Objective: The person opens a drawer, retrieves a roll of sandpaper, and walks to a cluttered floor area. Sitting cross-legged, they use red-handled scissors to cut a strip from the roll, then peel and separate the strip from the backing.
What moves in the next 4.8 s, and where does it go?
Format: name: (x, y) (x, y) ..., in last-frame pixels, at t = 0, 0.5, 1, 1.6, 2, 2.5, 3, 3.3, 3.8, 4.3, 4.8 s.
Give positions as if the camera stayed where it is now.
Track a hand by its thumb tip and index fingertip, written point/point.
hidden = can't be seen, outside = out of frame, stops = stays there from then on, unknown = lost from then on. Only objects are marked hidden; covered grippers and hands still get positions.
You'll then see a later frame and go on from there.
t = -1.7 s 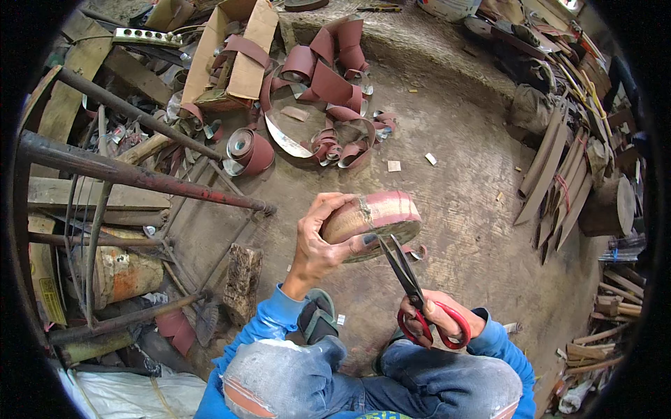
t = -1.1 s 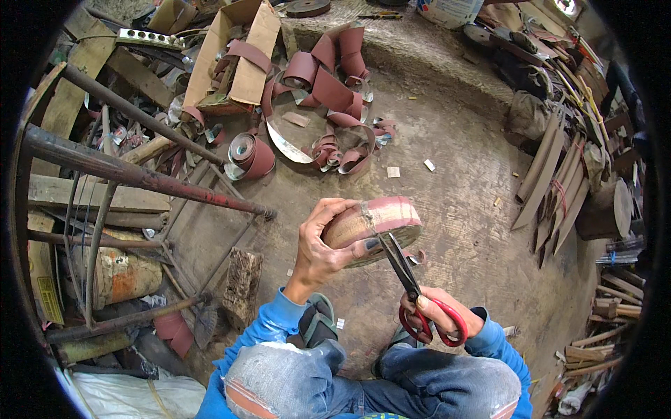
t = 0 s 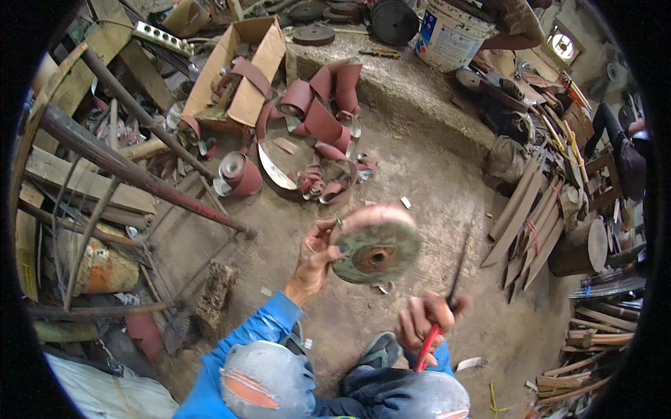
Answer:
green sanding wheel: (376, 247) (267, 278) (287, 299) (289, 311) (297, 264) (282, 288) (286, 287) (288, 288) (297, 271) (320, 282) (328, 289)
red-handled scissors: (446, 309) (374, 293) (359, 264) (359, 264) (359, 264) (359, 264) (359, 264) (359, 264) (359, 264) (359, 264) (361, 259)
left hand: (343, 245)/(335, 212) (263, 255)/(290, 218) (310, 261)/(304, 224) (312, 273)/(311, 243) (297, 286)/(298, 230) (297, 328)/(266, 305) (295, 326)/(285, 308) (298, 323)/(274, 303) (299, 313)/(297, 271) (282, 311)/(298, 269) (278, 307)/(300, 277)
right hand: (469, 291)/(449, 326) (361, 301)/(381, 284) (339, 286)/(339, 247) (341, 229)/(345, 234) (348, 264)/(386, 274) (313, 302)/(336, 297) (318, 312)/(325, 289) (329, 296)/(338, 285) (319, 308)/(346, 274) (368, 296)/(384, 271) (364, 303)/(386, 276)

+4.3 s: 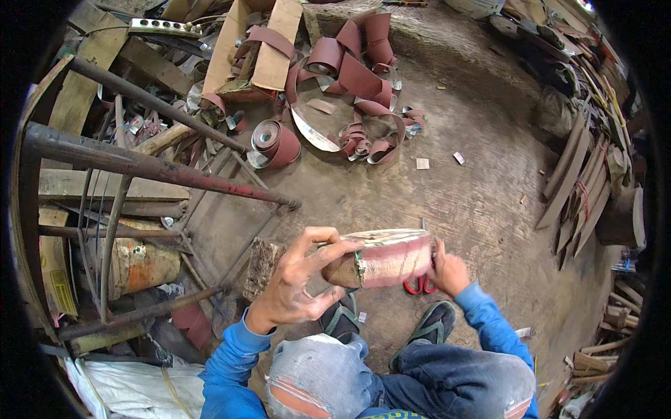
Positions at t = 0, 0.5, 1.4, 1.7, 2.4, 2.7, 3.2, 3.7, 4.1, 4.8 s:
green sanding wheel: (380, 259) (390, 267) (311, 226) (332, 232) (379, 278) (385, 239) (392, 228) (379, 218) (381, 219) (385, 203)
red-handled scissors: (420, 281) (430, 229) (425, 251) (430, 250) (444, 247) (446, 235) (465, 268) (416, 277) (421, 277) (439, 272)
left hand: (336, 294)/(354, 247) (333, 291)/(358, 257) (297, 181)/(327, 158) (337, 159)/(368, 173) (341, 216)/(381, 200) (371, 243)/(351, 196) (375, 214)/(364, 193) (380, 217)/(357, 191) (384, 220)/(357, 190) (393, 230)/(364, 183)
right hand: (423, 263)/(440, 235) (419, 270)/(441, 240) (422, 275)/(440, 240) (424, 272)/(439, 243) (419, 269)/(427, 225) (420, 255)/(440, 218) (463, 269)/(454, 285) (421, 275)/(420, 303) (423, 273)/(422, 304) (449, 259)/(441, 301)

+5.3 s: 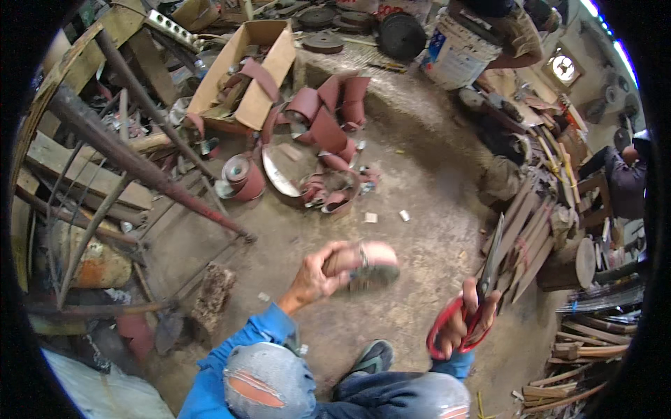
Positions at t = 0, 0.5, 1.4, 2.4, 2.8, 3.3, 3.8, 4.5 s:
green sanding wheel: (363, 266) (355, 280) (354, 291) (354, 283) (356, 287) (361, 291) (356, 283) (363, 260)
red-handled scissors: (477, 295) (368, 321) (354, 316) stops
left hand: (349, 277)/(347, 246) (329, 285)/(326, 244) (321, 248)/(317, 239) (323, 246)/(321, 245) (322, 280)/(323, 258) (338, 277)/(335, 268) (330, 250)/(328, 252) (361, 270)/(345, 242)
right hand: (489, 286)/(466, 308) (375, 291)/(380, 276) (353, 325)/(384, 281) (342, 320)/(374, 291) (348, 319)/(390, 291) (352, 320)/(390, 291) (351, 307)/(374, 285) (340, 302)/(363, 281)

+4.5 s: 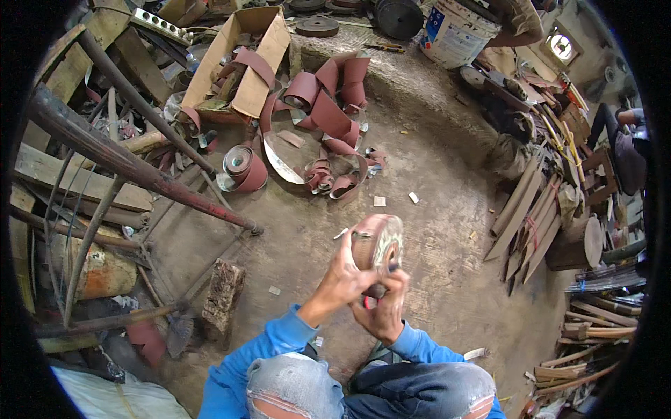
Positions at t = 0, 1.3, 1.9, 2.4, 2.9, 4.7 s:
green sanding wheel: (377, 247) (328, 323) (331, 277) (314, 342) (308, 305) (292, 284)
left hand: (375, 257)/(357, 229) (343, 297)/(350, 251) (339, 305)/(350, 257) (306, 322)/(302, 294) (302, 299)/(307, 258) (325, 312)/(340, 282)
right hand: (355, 292)/(379, 270) (367, 302)/(393, 305) (359, 279)/(385, 294) (367, 337)/(378, 350) (361, 318)/(341, 290) (343, 294)/(353, 306)

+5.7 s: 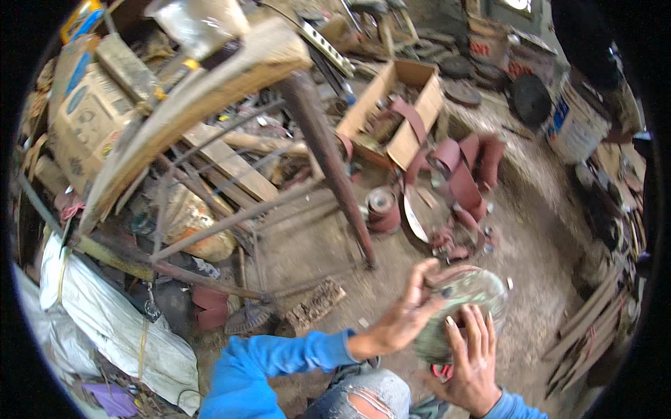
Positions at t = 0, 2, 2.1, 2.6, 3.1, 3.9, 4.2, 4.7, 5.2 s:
green sanding wheel: (459, 309) (414, 349) (414, 349) (414, 349) (409, 335) (413, 334) (416, 335) (407, 350) outside
yellow-handled pliers: hidden hidden (170, 307) (468, 347) (448, 343) (433, 345) (433, 344) (432, 358) outside
worn sandpaper strip with green backing: hidden hidden hidden hidden hidden hidden hidden (413, 349) outside
right hand: (426, 371)/(453, 323) (467, 321)/(466, 313) (476, 314)/(449, 317) (452, 360)/(452, 346) (437, 350)/(439, 347) (435, 360)/(445, 338) (438, 355)/(446, 339) (439, 360)/(444, 353) (467, 418)/(473, 408)

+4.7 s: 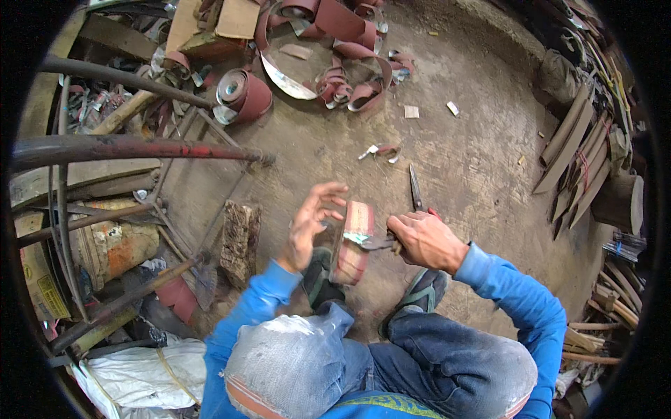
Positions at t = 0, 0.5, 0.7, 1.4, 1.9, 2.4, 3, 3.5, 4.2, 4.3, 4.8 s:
green sanding wheel: (351, 243) (361, 381) (360, 376) (338, 294) (333, 217) (362, 216) (389, 196) (280, 220) (257, 354) (287, 307) (284, 234)
yellow-handled pliers: (386, 244) (443, 360) (451, 364) (523, 297) (469, 217) (488, 294) stops
worn sandpaper strip with green backing: (359, 240) (393, 387) (395, 383) (442, 295) (370, 205) (463, 228) (516, 217) (407, 233) (443, 310) (452, 267) (431, 290)
left hand: (337, 234)/(345, 187) (360, 379)/(393, 347) (356, 380)/(386, 348) (351, 317)/(341, 263) (320, 239)/(318, 195) (362, 247)/(364, 180) (404, 231)/(402, 150) (373, 237)/(398, 189) (260, 332)/(213, 299) (301, 317)/(247, 271) (324, 310)/(335, 249)
right hand: (399, 240)/(400, 230) (456, 343)/(460, 328) (468, 342)/(474, 330) (520, 265)/(532, 263) (441, 191)/(454, 167) (501, 181)/(483, 204) (592, 96)/(570, 119) (408, 220)/(412, 197) (493, 307)/(480, 300) (490, 277)/(489, 252) (384, 300)/(389, 283)

